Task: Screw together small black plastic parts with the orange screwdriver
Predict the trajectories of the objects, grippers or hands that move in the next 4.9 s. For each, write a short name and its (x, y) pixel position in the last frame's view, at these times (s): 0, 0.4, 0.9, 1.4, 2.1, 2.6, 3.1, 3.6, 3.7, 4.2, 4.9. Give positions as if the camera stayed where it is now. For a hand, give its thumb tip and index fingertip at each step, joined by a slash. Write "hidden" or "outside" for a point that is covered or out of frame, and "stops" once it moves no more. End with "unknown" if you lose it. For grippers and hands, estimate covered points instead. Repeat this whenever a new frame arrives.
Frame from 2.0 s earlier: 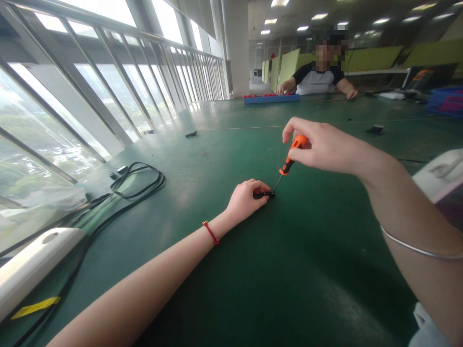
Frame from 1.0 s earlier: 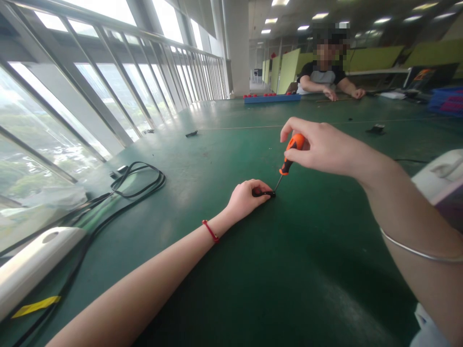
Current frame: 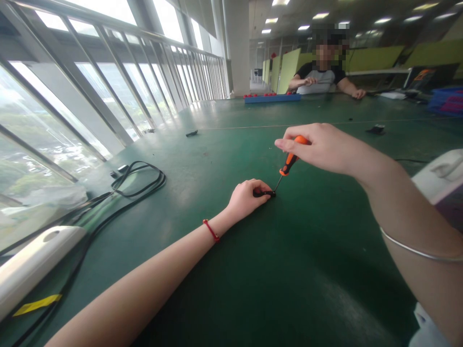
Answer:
right hand: (281, 148)/(288, 154) (282, 148)/(288, 152) (281, 149)/(286, 153) (282, 151)/(286, 152) (279, 151)/(286, 155) (282, 154)/(284, 150) (284, 158)/(285, 154) (286, 151)/(290, 150) (285, 152)/(289, 152) (285, 153)/(288, 153) (283, 145)/(286, 153)

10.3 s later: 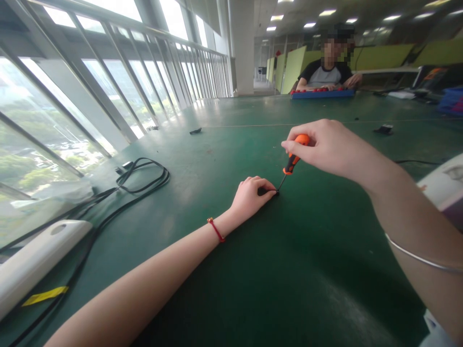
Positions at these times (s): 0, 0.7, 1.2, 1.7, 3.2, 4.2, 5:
orange and black screwdriver: (292, 165) (290, 164) (292, 168) (287, 167) (293, 188) stops
small black plastic part: (268, 192) (267, 192) (267, 192) (267, 191) (273, 195) (272, 195) (159, 194)
left hand: (274, 192)/(275, 193) (273, 192)/(274, 193) (273, 193)/(274, 193) (272, 194)/(273, 193) (277, 198)/(277, 196) (272, 200)/(272, 201) (158, 190)/(155, 190)
right hand: (286, 150)/(290, 153) (287, 152)/(287, 150) (283, 153)/(289, 157) (280, 159)/(284, 162) (285, 199)/(284, 194) stops

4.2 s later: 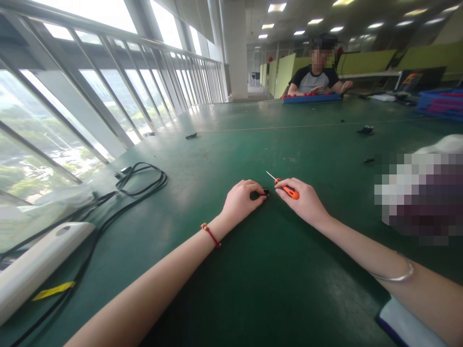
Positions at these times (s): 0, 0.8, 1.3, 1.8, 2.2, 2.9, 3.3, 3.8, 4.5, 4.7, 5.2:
orange and black screwdriver: (283, 187) (281, 188) (281, 189) (281, 189) (287, 188) (296, 192) (297, 196) stops
small black plastic part: (263, 193) (159, 195) (159, 195) (156, 195) (203, 191) (257, 185) stops
left hand: (264, 197)/(264, 198) (157, 192)/(154, 192) (158, 194)/(155, 195) (161, 196)/(156, 195) (209, 194)/(206, 192) (263, 188)/(263, 186) (263, 190)/(265, 187) stops
right hand: (278, 191)/(276, 191) (278, 194)/(275, 194) (278, 196)/(274, 194) (279, 196)/(274, 194) (280, 195)/(281, 191) (289, 194)/(289, 195) (292, 196)/(292, 199) (292, 195)/(293, 200) (295, 191)/(295, 195) (293, 192)/(297, 184) (291, 191)/(293, 192)

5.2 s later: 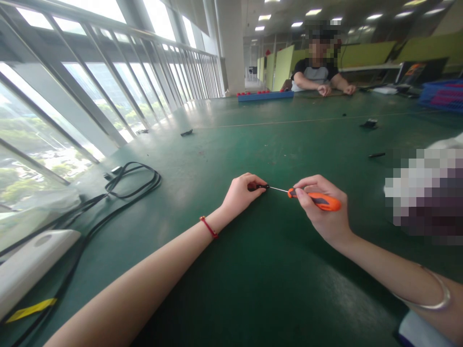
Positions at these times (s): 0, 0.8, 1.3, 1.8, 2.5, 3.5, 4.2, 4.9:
orange and black screwdriver: (304, 197) (302, 197) (301, 190) (301, 200) (303, 199) (300, 190) (301, 187) (302, 192)
right hand: (296, 191)/(298, 192) (292, 193)/(295, 192) (294, 194)/(299, 182) (292, 197)/(297, 184) (292, 195)/(297, 184) (293, 196)/(299, 180) (295, 196)/(304, 176) (295, 193)/(299, 186)

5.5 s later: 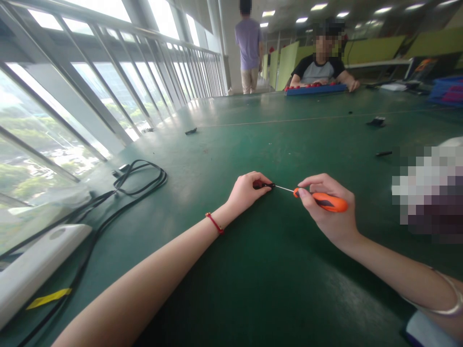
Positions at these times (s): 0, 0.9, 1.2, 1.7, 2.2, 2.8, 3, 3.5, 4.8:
right hand: (298, 192)/(301, 188) (299, 194)/(305, 181) (298, 192)/(302, 186) (296, 195)/(304, 181) (303, 192)/(306, 201) (300, 196)/(303, 204) (301, 195)/(304, 204) (297, 198)/(303, 183) (297, 198)/(301, 181)

